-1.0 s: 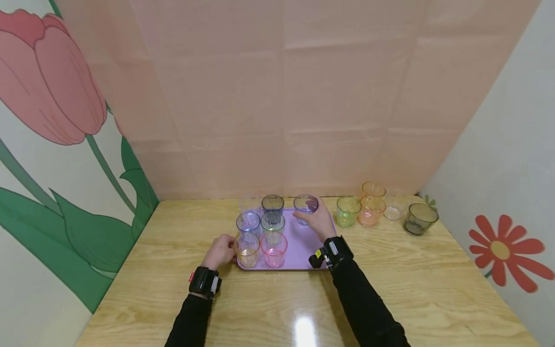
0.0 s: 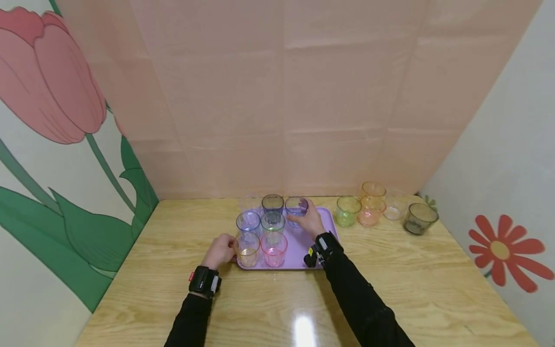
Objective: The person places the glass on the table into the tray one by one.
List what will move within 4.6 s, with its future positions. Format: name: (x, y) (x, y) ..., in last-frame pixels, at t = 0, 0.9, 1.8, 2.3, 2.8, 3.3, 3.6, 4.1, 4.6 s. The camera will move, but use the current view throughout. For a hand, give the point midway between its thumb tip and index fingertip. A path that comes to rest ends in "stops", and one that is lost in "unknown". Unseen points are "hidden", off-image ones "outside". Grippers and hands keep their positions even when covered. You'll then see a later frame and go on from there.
right hand: (308, 208) (309, 206) (322, 212) (338, 201) (374, 196) (422, 201) (435, 207) (441, 212) (438, 213)

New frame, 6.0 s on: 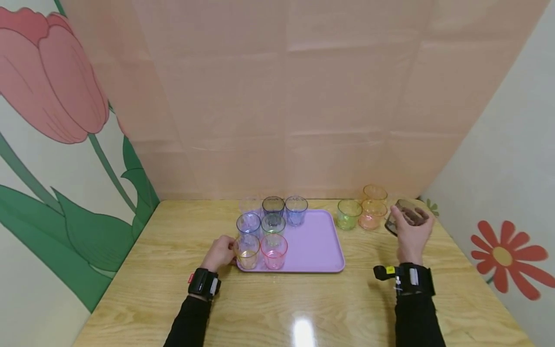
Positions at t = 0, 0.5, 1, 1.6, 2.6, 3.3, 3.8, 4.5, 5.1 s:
dark gray glass: (403, 217) (394, 221) (383, 219) (354, 221) (313, 224) (300, 228) stops
right hand: (420, 208) (410, 212) (396, 210) (366, 213) (323, 220) (311, 225) (310, 226) (311, 230) (335, 223)

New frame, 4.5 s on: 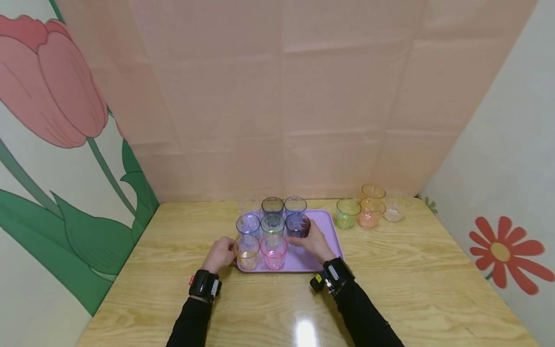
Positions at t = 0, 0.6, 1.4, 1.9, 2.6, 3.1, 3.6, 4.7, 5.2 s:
green glass: (348, 214) (348, 214) (348, 214) (344, 210) (341, 210) (341, 209) (340, 210) (328, 227) (320, 241)
right hand: (311, 230) (334, 222) (360, 208) (356, 205) (356, 205) (356, 206) (353, 205) (338, 222) (330, 238)

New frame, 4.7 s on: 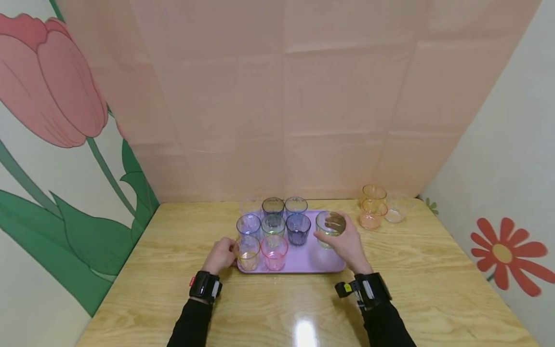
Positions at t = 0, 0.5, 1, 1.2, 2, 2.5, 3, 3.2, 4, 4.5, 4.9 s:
green glass: (330, 228) (321, 242) (310, 251) (307, 252) (302, 252) stops
right hand: (339, 223) (331, 238) (323, 252) (320, 253) (315, 254) (314, 255) (316, 256) (320, 256) (359, 221) (389, 210) (391, 207)

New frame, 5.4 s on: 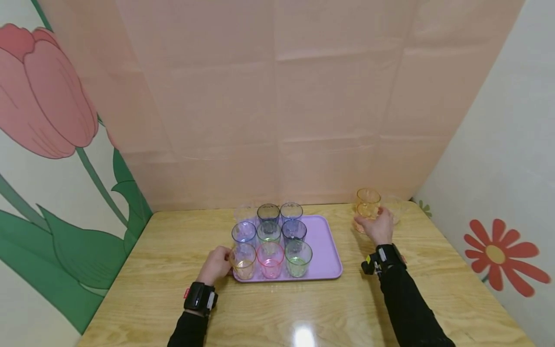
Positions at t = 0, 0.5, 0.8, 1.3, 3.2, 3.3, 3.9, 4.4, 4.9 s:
peach-pink glass: (366, 217) (363, 218) (356, 219) (343, 217) hidden (313, 216) stops
right hand: (383, 212) (379, 213) (368, 210) (351, 208) unknown

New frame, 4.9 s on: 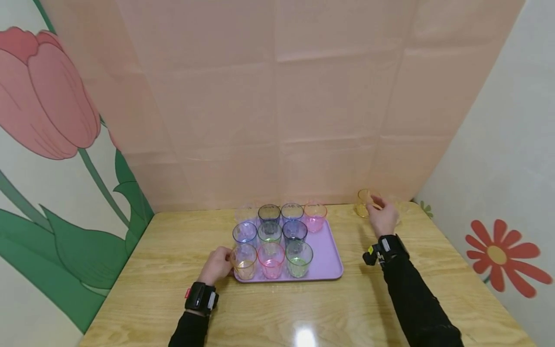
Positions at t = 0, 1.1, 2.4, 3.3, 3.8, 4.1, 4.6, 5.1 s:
clear glass: hidden (392, 211) (388, 214) (371, 217) (359, 220) (353, 220) (347, 226) (337, 230)
right hand: (384, 199) (408, 201) (405, 205) (381, 208) (370, 210) (365, 211) (358, 219) (346, 223)

